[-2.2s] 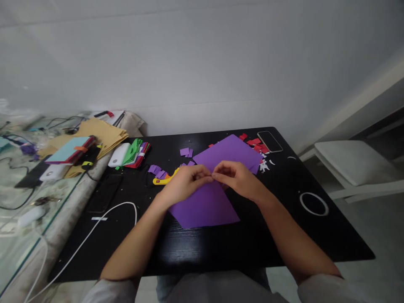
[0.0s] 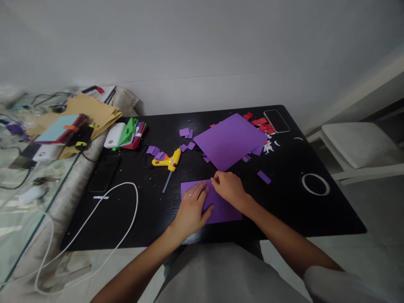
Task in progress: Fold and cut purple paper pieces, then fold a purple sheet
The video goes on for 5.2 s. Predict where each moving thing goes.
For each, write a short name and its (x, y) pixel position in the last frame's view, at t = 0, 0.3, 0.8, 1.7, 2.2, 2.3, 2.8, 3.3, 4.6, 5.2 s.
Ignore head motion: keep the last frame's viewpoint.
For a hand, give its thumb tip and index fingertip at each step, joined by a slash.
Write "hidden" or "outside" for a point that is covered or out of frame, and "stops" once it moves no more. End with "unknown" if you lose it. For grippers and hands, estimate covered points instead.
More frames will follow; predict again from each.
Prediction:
left hand: (212, 205)/(212, 188) (212, 206)/(212, 188) (213, 204)/(212, 188) (209, 179)/(205, 190) (194, 181)/(189, 192) (191, 182)/(186, 193) (181, 183)/(177, 195) stops
right hand: (214, 178)/(215, 181) (223, 176)/(224, 180) (235, 173)/(235, 178) (220, 181)/(219, 182) stops

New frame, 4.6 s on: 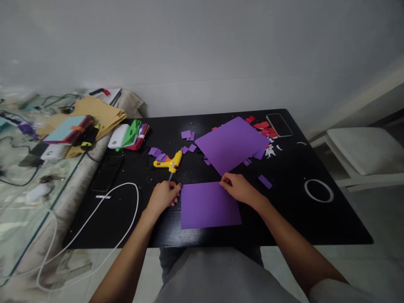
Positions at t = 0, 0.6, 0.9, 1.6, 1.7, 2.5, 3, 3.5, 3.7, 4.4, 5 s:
left hand: (182, 184)/(178, 196) (181, 184)/(178, 196) (181, 184)/(178, 196) (181, 184)/(178, 196) (181, 184)/(178, 196) (181, 185)/(178, 196) (188, 184)/(185, 195) (195, 186)/(191, 192) (196, 185)/(191, 192) (212, 182)/(207, 187) (205, 182)/(200, 186)
right hand: (221, 182)/(221, 186) (221, 182)/(221, 186) (220, 183)/(221, 186) (220, 183)/(220, 185) (220, 183)/(221, 186) (208, 183)/(210, 186) (201, 182)/(203, 184) (207, 181)/(209, 184) (220, 180)/(222, 185) (231, 179)/(233, 183) (231, 179)/(232, 183)

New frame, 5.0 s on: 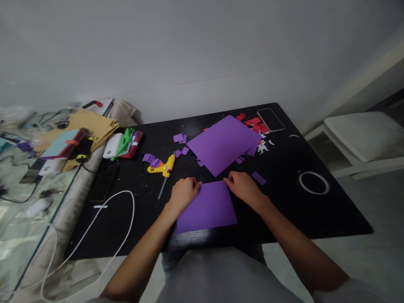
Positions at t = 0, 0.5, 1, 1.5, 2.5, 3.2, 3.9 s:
folded purple paper sheet: (205, 206) (205, 205) (205, 206) (186, 226) stops
left hand: (200, 183)/(196, 188) (179, 187)/(176, 196) (179, 187)/(176, 196) (191, 196)/(193, 200) (190, 194)/(189, 198) (190, 195)/(191, 198) (190, 196)/(193, 198)
right hand: (226, 178)/(228, 183) (226, 177)/(228, 183) (224, 190)/(226, 184) (223, 186)/(221, 192) (223, 189)/(220, 192) (297, 140)/(324, 130) (255, 155)/(258, 153)

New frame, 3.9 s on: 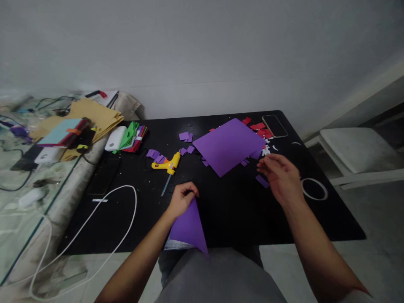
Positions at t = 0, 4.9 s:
right hand: (263, 158)/(266, 157) (223, 175)/(208, 189)

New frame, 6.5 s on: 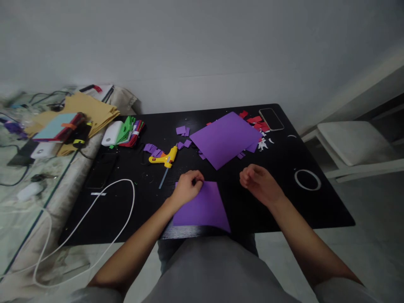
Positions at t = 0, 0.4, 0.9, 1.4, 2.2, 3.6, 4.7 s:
folded purple paper sheet: (201, 206) (205, 188) (205, 195) (206, 195) (208, 200) (208, 181) (212, 186)
left hand: (198, 182)/(203, 182) (203, 188)/(202, 173) (204, 197)/(202, 178) (206, 198)/(202, 178) (210, 201)/(210, 205) (186, 178)/(175, 168) (192, 189)/(193, 189)
right hand: (248, 171)/(247, 177) (213, 185)/(210, 178) (209, 188)/(204, 179) (223, 191)/(221, 183) (235, 181)/(233, 177) (230, 168)/(238, 155) (230, 179)/(230, 166)

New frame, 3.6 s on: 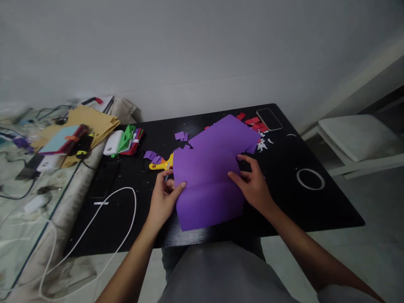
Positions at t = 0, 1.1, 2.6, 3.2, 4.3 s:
folded purple paper sheet: (208, 185) (211, 190) (204, 206) (206, 206) (201, 207)
left hand: (186, 183)/(175, 173) (191, 195)/(192, 195) (202, 205)/(204, 191) (207, 206)/(205, 190) (193, 206)/(188, 189)
right hand: (229, 171)/(236, 158) (229, 183)/(228, 170) (210, 199)/(202, 191) (217, 194)/(211, 189) (195, 186)/(196, 188)

